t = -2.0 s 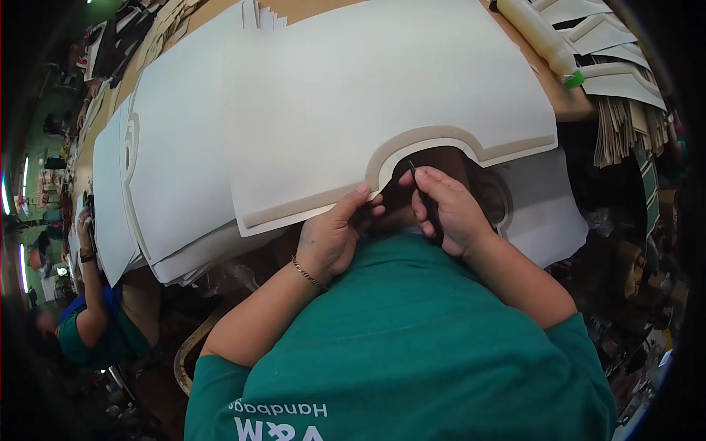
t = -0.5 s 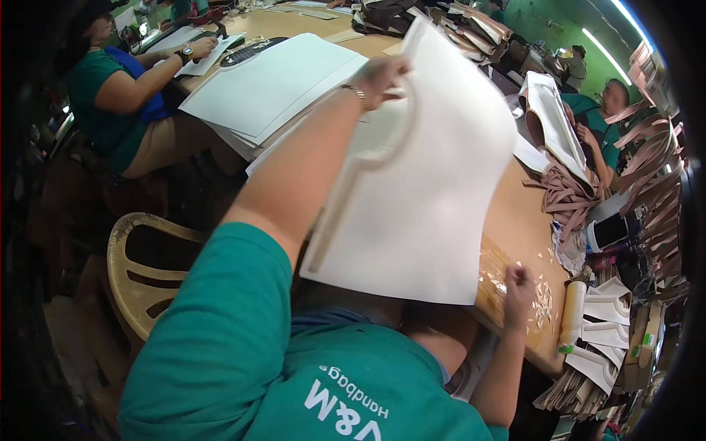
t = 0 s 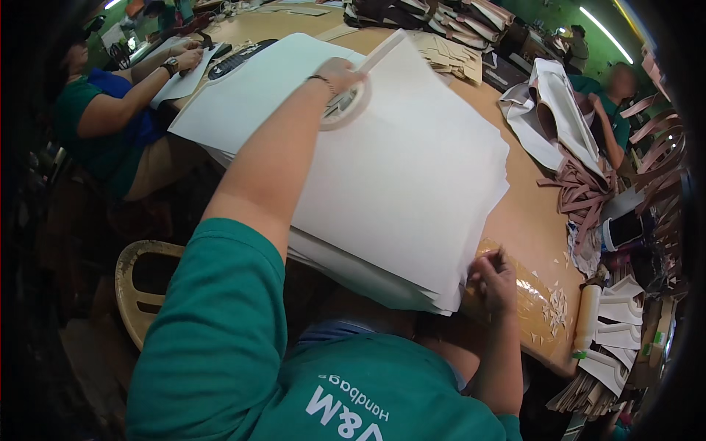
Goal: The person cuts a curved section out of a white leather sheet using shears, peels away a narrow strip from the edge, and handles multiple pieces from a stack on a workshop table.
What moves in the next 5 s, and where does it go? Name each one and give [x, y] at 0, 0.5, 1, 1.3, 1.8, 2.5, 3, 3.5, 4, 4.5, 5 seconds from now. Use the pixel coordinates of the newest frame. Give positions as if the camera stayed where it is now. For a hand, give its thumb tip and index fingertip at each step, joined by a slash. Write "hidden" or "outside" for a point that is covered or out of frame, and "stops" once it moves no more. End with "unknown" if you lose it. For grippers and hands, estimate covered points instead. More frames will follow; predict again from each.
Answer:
white leather sheet with beige trim: [399, 176] [336, 149] stops
white leather sheet with beige trim: [252, 97] [251, 90] [435, 98] [438, 240] [443, 236] [446, 252] [440, 248] [441, 249] [434, 249] [435, 252] [462, 254]
small black shears: [496, 265] [509, 262] [514, 269] [531, 279] [479, 328] [481, 345] [479, 341] [477, 341] [475, 340] [478, 342] [514, 324]
left hand: [357, 76]/[345, 69] [292, 94]/[288, 94] [383, 120]/[396, 115] [334, 204]/[345, 201] [435, 355]/[480, 312] [424, 373]/[460, 354] [410, 371]/[458, 355] [423, 376]/[455, 360] [408, 383]/[452, 365] [407, 385]/[452, 366] [457, 368]/[487, 348]
right hand: [482, 257]/[483, 260] [514, 252]/[504, 255] [535, 251]/[520, 249] [553, 263]/[535, 267] [466, 318]/[473, 319] [487, 322]/[473, 322] [486, 319]/[470, 319] [482, 321]/[469, 323] [480, 319]/[467, 321] [489, 321]/[476, 324] [513, 312]/[500, 312]

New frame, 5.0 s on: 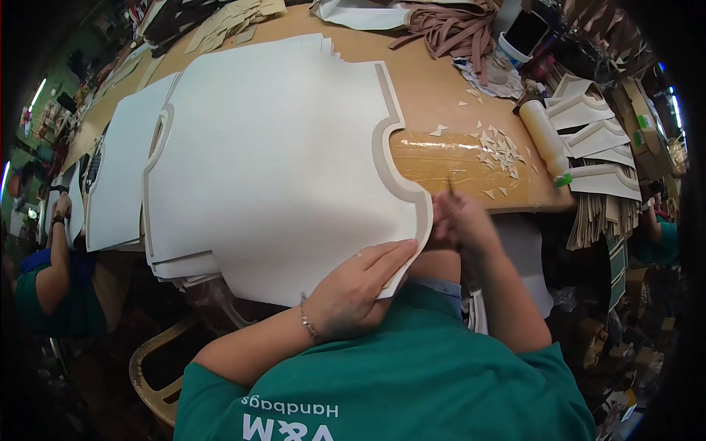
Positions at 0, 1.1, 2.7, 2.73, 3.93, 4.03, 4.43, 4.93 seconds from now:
white leather sheet with beige trim: [303, 176] [368, 201] [327, 210] [327, 211] [301, 156] [302, 177] [327, 173] [399, 191]
small black shears: [451, 198] [523, 79] [371, 154] [370, 154] [456, 150] [438, 184] [440, 210] [484, 230]
left hand: [400, 288]/[419, 248] [321, 113]/[319, 100] [331, 139]/[330, 138] [332, 140]/[329, 139] [334, 75]/[344, 62] [361, 76]/[371, 53] [341, 303]/[382, 248] [402, 330]/[436, 294]
right hand: [436, 188]/[429, 195] [499, 98]/[506, 86] [360, 133]/[353, 136] [361, 134]/[354, 137] [438, 128]/[425, 122] [420, 160]/[411, 156] [424, 198]/[422, 190] [484, 203]/[468, 206]

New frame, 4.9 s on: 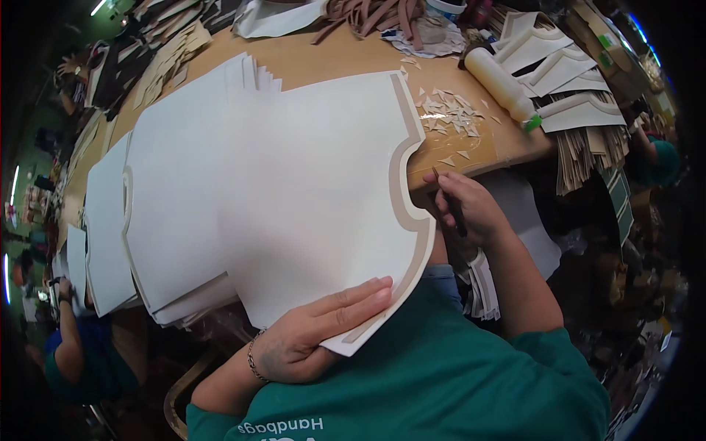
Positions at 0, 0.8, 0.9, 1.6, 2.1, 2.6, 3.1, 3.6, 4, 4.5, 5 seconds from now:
small black shears: [451, 203] [439, 181] [439, 181] [447, 178] [456, 182] [452, 179] [450, 176] [453, 174] [450, 173] [449, 173] [475, 129]
left hand: [358, 337]/[386, 295] [327, 342]/[375, 315] [326, 341]/[374, 315] [323, 343]/[370, 317] [322, 344]/[367, 315] [319, 346]/[364, 317] [321, 349]/[361, 319] [324, 349]/[362, 321] [323, 350]/[362, 324] [320, 352]/[366, 327] [311, 340]/[345, 316]
right hand: [442, 176]/[428, 182] [428, 155]/[418, 168] [429, 156]/[419, 169] [429, 161]/[427, 175] [440, 165]/[435, 180] [434, 167]/[433, 181] [430, 169]/[435, 184] [432, 172]/[439, 185] [428, 173]/[439, 187] [426, 175]/[438, 187] [455, 122]/[451, 124]

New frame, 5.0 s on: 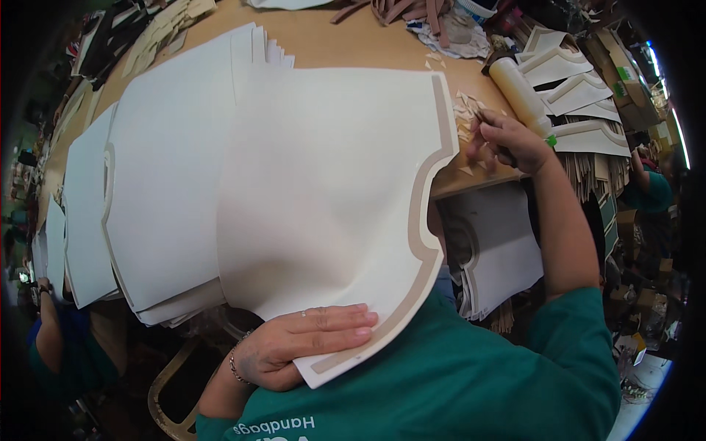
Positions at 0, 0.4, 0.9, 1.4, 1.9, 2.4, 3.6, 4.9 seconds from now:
white leather sheet with beige trim: [325, 201] [114, 66] [356, 136] [364, 132] [361, 148] [362, 154] [370, 156] [376, 162]
small black shears: [495, 138] outside [478, 222] [448, 244] [413, 251] [398, 247] [403, 256] [399, 263]
right hand: [478, 128]/[469, 128] outside [467, 216]/[467, 201] [439, 242]/[427, 236] [394, 236]/[382, 251] [379, 234]/[377, 255] [390, 234]/[382, 254] [399, 231]/[385, 248]

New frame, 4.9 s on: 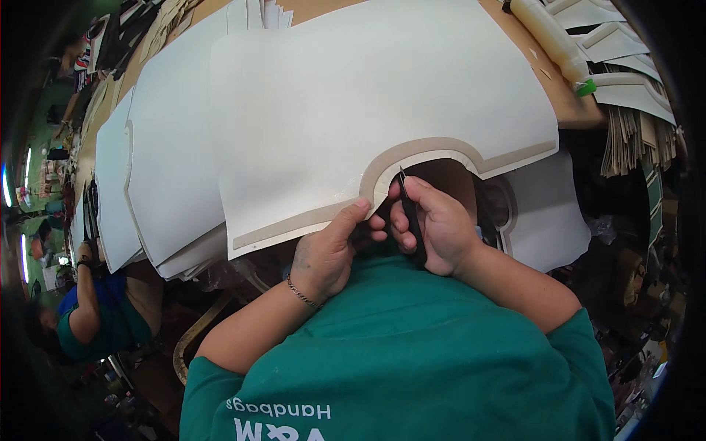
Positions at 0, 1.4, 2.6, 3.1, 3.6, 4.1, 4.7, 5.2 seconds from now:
white leather sheet with beige trim: [381, 101] [201, 114] [193, 110] [192, 113] [175, 143] stops
white leather sheet with beige trim: [113, 190] [113, 190] [113, 190] [113, 190] [113, 190] [108, 180] [73, 169] [176, 132]
small black shears: [410, 215] [369, 78] [329, 64] [331, 60] [356, 93] [386, 57] [401, 59] [372, 49]
left hand: [358, 201]/[376, 205] [130, 128]/[139, 128] [163, 99]/[168, 96] [169, 102]/[166, 96] [125, 153]/[115, 163] [127, 179]/[128, 180] [51, 158]/[45, 138] [129, 193]/[124, 194]
right hand: [410, 177]/[395, 196] [345, 90]/[356, 89] [308, 94]/[310, 70] [312, 90]/[311, 68] [331, 99]/[329, 91] [373, 45]/[360, 48] [385, 33]/[372, 43] [339, 57]/[354, 50]

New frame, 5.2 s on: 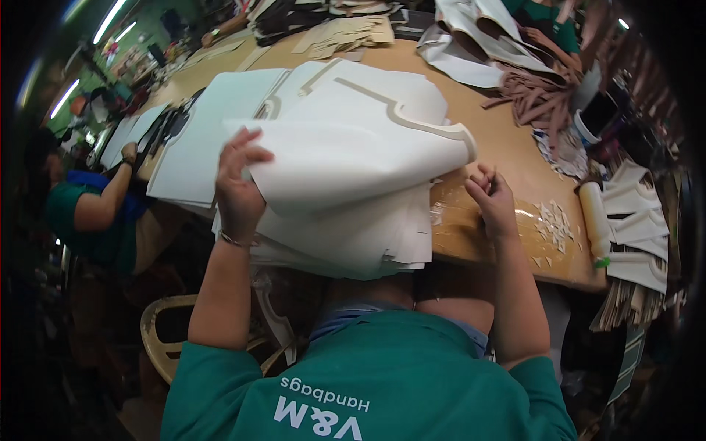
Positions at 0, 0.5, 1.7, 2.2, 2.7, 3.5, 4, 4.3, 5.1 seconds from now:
white leather sheet with beige trim: [353, 154] [492, 74] [399, 231] [390, 226] [390, 226] [385, 228] [384, 229] [383, 229] [408, 240]
small black shears: [490, 187] [550, 145] [488, 323] [486, 311] [485, 311] [481, 309] [479, 306] [534, 253] [474, 290]
left hand: [269, 160]/[268, 158] [189, 9]/outside [415, 360]/[454, 342] [420, 360]/[455, 342] [418, 361]/[455, 343] [417, 363]/[454, 343] [416, 365]/[455, 346] [415, 362]/[453, 343] [476, 181]/[487, 181]
right hand: [469, 181]/[477, 181] [519, 145]/[531, 140] [487, 295]/[470, 297] [478, 287]/[469, 303] [479, 292]/[471, 306] [473, 286]/[462, 294] [470, 282]/[460, 291] [538, 226]/[518, 232] [471, 295]/[468, 277]

